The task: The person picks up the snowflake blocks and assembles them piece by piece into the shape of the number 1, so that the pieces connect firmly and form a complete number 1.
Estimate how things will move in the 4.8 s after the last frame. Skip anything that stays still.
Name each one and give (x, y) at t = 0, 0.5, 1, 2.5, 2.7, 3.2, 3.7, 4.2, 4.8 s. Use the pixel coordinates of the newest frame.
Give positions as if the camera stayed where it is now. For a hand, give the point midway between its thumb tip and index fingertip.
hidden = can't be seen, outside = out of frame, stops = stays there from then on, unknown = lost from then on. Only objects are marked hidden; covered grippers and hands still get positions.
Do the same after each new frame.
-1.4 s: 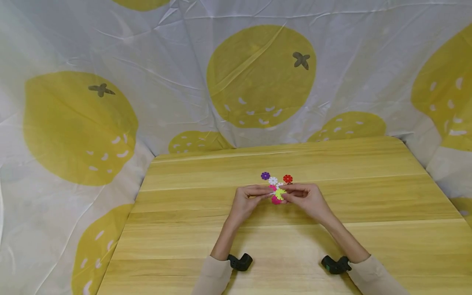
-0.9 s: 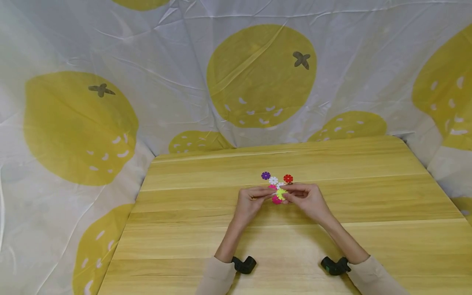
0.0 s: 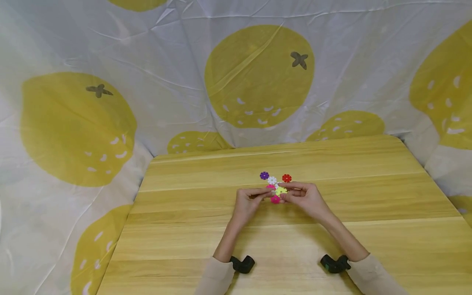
white snowflake block: (273, 192) (273, 194) (272, 194) (270, 192) (270, 192) (268, 193) (260, 192) (254, 193) (253, 193)
yellow snowflake block: (280, 191) (280, 194) (280, 194) (277, 193) (277, 193) (276, 194) (268, 194) (262, 193) (262, 194)
right hand: (277, 191) (277, 194) (276, 194) (277, 192) (276, 194) (275, 194) (273, 194) (273, 197) (271, 201)

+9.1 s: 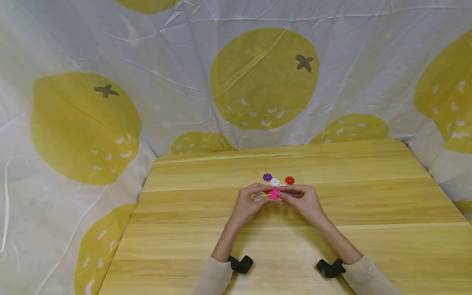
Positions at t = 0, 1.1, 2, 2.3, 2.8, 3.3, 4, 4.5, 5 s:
pink snowflake block: (274, 195) (264, 193) (266, 195) (266, 194) (267, 194) (268, 195) stops
brown snowflake block: hidden (291, 188) (292, 188) (293, 189) (294, 192) (286, 190) (279, 195) stops
left hand: (270, 195) (261, 193) (263, 196) (263, 195) (264, 196) (266, 196) stops
right hand: (274, 193) (285, 188) (287, 190) (288, 190) (289, 194) (281, 193) (275, 196) stops

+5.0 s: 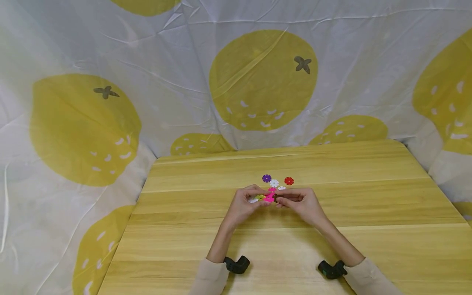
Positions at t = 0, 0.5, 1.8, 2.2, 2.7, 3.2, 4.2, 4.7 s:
yellow snowflake block: (260, 197) (262, 197) (260, 197) (258, 199) (254, 198) (249, 197) (249, 199) (252, 200)
pink snowflake block: (269, 198) (271, 197) (268, 195) (267, 197) (262, 195) (255, 193) (257, 196) (259, 197)
brown snowflake block: (277, 197) (277, 197) (275, 196) (274, 197) (269, 194) (263, 193) (264, 195) (266, 196)
right hand: (273, 198) (274, 197) (274, 195) (274, 195) (277, 191) (283, 191) (281, 194) (277, 196)

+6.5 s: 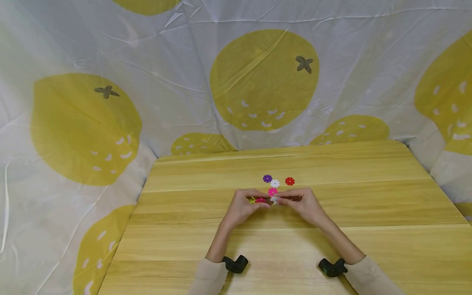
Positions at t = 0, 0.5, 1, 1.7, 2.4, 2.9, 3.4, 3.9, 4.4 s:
pink snowflake block: (260, 200) (260, 201) (260, 202) (259, 201) (256, 201) (253, 200) (248, 201) stops
brown snowflake block: (268, 200) (268, 201) (267, 202) (267, 201) (263, 198) (260, 197) (254, 198) stops
white snowflake block: (274, 200) (274, 201) (274, 202) (274, 201) (270, 198) (268, 197) (262, 197) stops

